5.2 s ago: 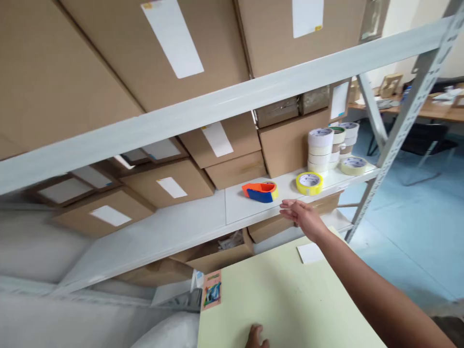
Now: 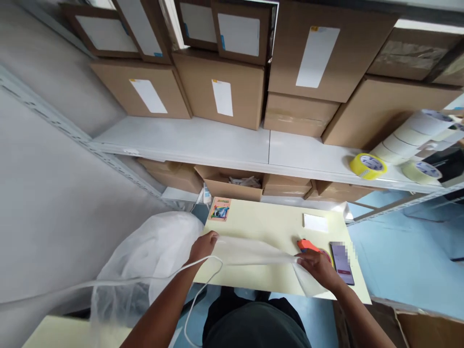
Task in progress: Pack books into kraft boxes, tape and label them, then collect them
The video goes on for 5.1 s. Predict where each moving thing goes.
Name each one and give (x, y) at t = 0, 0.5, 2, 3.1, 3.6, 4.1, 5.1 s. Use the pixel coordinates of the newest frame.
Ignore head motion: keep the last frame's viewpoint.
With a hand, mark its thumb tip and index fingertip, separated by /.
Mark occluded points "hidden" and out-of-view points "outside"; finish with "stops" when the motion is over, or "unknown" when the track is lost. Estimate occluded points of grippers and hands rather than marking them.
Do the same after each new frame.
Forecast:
small pink book: (220, 210) (220, 210) (220, 209) (261, 255) (270, 260) (276, 255) (272, 262)
white foam wrap sheet: (257, 253) (255, 257) (244, 257) (244, 257) (250, 256) (244, 256) (246, 258)
left hand: (215, 237)/(218, 238) (224, 240)/(228, 233) (217, 214)/(210, 211) (257, 263)/(256, 260) (266, 266)/(263, 264) (264, 259)/(266, 265) (262, 263)/(262, 267)
right hand: (297, 259)/(295, 263) (287, 279)/(278, 267) (278, 297)/(276, 284) (307, 277)/(308, 271) (308, 268)/(306, 269) (275, 261)/(274, 262) (281, 253)/(280, 259)

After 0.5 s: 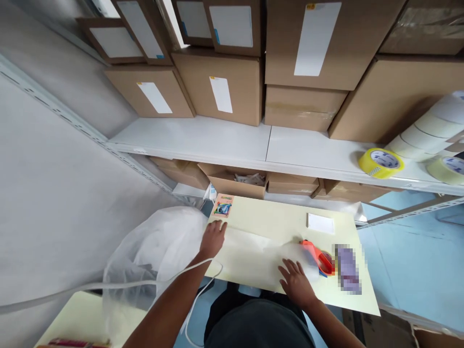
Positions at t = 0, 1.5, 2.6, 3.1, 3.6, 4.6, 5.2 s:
small pink book: (224, 206) (224, 206) (260, 254) (269, 259) (275, 255) (271, 262) (252, 256)
white foam wrap sheet: (252, 255) (242, 254) (242, 254) (249, 254) (245, 253) (246, 255) (234, 254)
left hand: (223, 236)/(228, 230) (219, 210)/(213, 207) (255, 261)/(255, 258) (265, 265)/(263, 263) (264, 258)/(265, 264) (260, 262)/(261, 266) (243, 250)/(244, 258)
right hand: (285, 280)/(277, 268) (275, 297)/(274, 284) (307, 280)/(309, 274) (309, 271)/(307, 272) (272, 261)/(271, 262) (281, 253)/(279, 259) (247, 265)/(246, 257)

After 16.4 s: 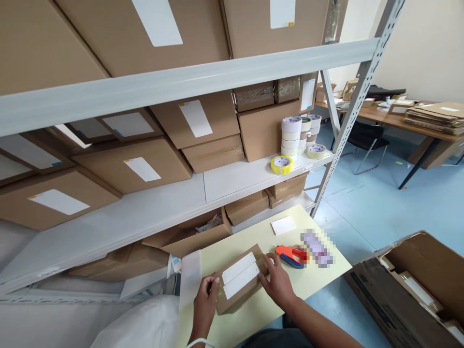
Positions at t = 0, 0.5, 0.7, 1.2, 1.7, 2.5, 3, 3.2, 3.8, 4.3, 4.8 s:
orange and blue tape dispenser: (292, 256) (292, 256) (292, 256) (291, 252) (293, 252) (246, 254) (253, 260) (253, 263) (247, 270) (239, 273) (243, 270)
small kraft box with white labels: (240, 278) (237, 267) (237, 271) (237, 282) (239, 284) (242, 281) (243, 285) (238, 289) stops
right hand: (263, 274)/(260, 254) (256, 274)/(257, 268) unknown

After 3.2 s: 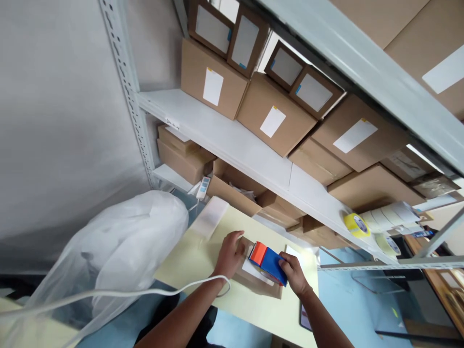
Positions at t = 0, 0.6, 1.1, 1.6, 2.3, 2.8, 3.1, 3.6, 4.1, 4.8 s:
orange and blue tape dispenser: (269, 263) (269, 264) (271, 264) (280, 268) (279, 270) (273, 269) (274, 270) (287, 276) (294, 274) (293, 269)
left hand: (243, 242)/(244, 233) (251, 243)/(246, 250) (257, 247)/(253, 249) (258, 245)/(248, 249) (248, 244)/(244, 246) (231, 239)/(225, 240) (227, 244)/(220, 246) (236, 254)/(227, 253) (243, 254)/(234, 256) (242, 257)/(237, 254)
right hand: (278, 259)/(283, 269) (279, 263)/(278, 269) (277, 261)/(275, 267) (280, 263)/(279, 269) (280, 266)/(280, 269) (273, 266)/(275, 269) (277, 267)/(279, 274) (291, 272)/(292, 281) (298, 269)/(298, 279) (296, 265)/(296, 276)

